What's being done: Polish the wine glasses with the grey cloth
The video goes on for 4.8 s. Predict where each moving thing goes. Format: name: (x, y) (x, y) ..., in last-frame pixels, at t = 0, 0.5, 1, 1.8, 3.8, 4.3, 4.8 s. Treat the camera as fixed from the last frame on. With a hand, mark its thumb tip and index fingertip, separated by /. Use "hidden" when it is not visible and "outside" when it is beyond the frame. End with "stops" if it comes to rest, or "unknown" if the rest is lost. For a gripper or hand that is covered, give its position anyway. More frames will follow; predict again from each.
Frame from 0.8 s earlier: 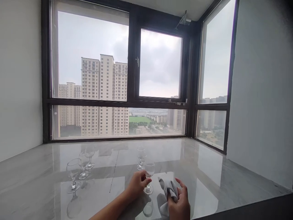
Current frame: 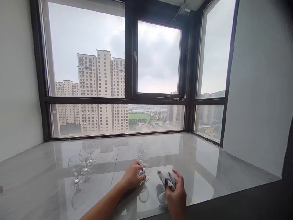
grey cloth: (167, 181) (167, 182) (167, 182) (166, 181) (126, 193) (144, 185) (141, 186)
clear wine glass: (76, 169) (76, 169) (76, 169) (103, 172) hidden (130, 192) hidden
left hand: (145, 176)/(145, 173) (144, 177)/(144, 176) (104, 177)/(103, 165) (106, 177)/(104, 171) unknown
right hand: (166, 176)/(172, 171) (166, 178)/(172, 171) (167, 179)/(172, 171) (166, 179)/(170, 171) (131, 192)/(129, 177) (148, 192)/(149, 169) (138, 192)/(144, 172)

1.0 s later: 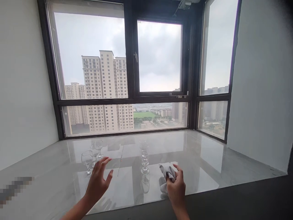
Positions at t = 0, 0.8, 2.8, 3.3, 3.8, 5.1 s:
grey cloth: (168, 175) (167, 174) (131, 183) (146, 176) (144, 177) (163, 180)
clear wine glass: (87, 162) (111, 166) hidden (135, 183) hidden (128, 160)
right hand: (167, 172)/(173, 165) (167, 172)/(171, 165) (135, 182)/(133, 169) (150, 183)/(151, 163) (141, 182)/(146, 165) (169, 180)/(167, 166)

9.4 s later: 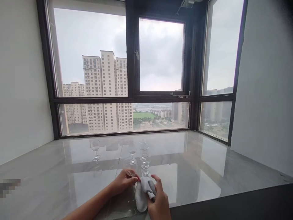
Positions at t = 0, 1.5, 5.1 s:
grey cloth: (145, 191) (157, 187) (171, 179)
clear wine glass: (130, 173) (131, 162) (130, 162)
clear wine glass: (96, 150) (96, 150) (157, 186)
left hand: (139, 178)/(140, 182) (132, 171)/(135, 166) (148, 189)/(150, 185)
right hand: (148, 192)/(150, 176) (164, 191)/(160, 174) (169, 176)/(173, 170)

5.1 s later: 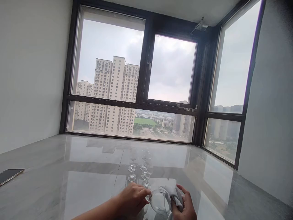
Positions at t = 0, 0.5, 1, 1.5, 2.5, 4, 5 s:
grey cloth: (173, 194) (160, 202) (163, 202) (162, 201) (162, 200) hidden (162, 198)
clear wine glass: (133, 161) (133, 161) (133, 161) (133, 161) (133, 161) (133, 161) (87, 172)
clear wine glass: (159, 200) (149, 181) (135, 176) (129, 178) (101, 159) (101, 155) (101, 155)
left hand: (147, 201)/(150, 197) (147, 192)/(144, 195) (138, 176)/(135, 181) (133, 179)/(127, 186) (103, 167)/(103, 170) (110, 185)/(112, 187) (90, 200)/(93, 185)
right hand: (172, 190)/(176, 185) (160, 195)/(164, 185) (167, 197)/(170, 188) (167, 200)/(168, 189) (169, 203)/(167, 188) unknown

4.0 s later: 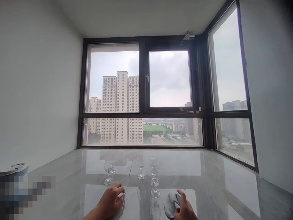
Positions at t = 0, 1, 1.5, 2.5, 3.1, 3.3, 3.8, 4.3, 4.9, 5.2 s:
clear wine glass: (155, 185) (155, 185) (155, 185) (122, 166) stops
clear wine glass: (141, 168) (101, 180) stops
clear wine glass: (155, 175) (155, 175) (155, 175) (155, 175) (154, 176) (151, 177) (123, 175) stops
clear wine glass: (154, 167) (154, 167) (154, 167) (154, 167) (154, 167) (154, 167) (154, 167) (154, 167) (153, 167) (139, 183)
left hand: (122, 193)/(124, 195) (106, 206)/(108, 193) outside/(143, 206) (128, 181)/(125, 174) (159, 193)/(156, 180) (157, 192)/(155, 183) (129, 191)/(129, 184) (129, 200)/(126, 186) (157, 178)/(156, 173) (142, 196)/(143, 198)

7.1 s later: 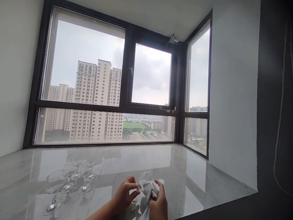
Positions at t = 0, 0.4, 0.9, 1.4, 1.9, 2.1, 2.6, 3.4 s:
grey cloth: (149, 196) (146, 196) (137, 202) (139, 200) (139, 202) (140, 202) (140, 202) (136, 202)
clear wine glass: (86, 178) (86, 178) (86, 178) (86, 178) (86, 178) (86, 178) (103, 179) (127, 180)
clear wine glass: (145, 182) (137, 186) (132, 174) (136, 170) (140, 167) stops
left hand: (140, 191)/(139, 197) (140, 189)/(137, 194) (135, 179)/(132, 182) (134, 186)/(137, 184) (123, 171)/(126, 170) (107, 166)/(104, 159) (92, 172)/(81, 166) (127, 188)/(125, 171)
right hand: (151, 190)/(155, 181) (145, 194)/(151, 179) (141, 194)/(148, 179) (144, 197)/(149, 180) (143, 197)/(148, 181) (144, 197)/(148, 182) (144, 195)/(147, 182) (139, 198)/(144, 182)

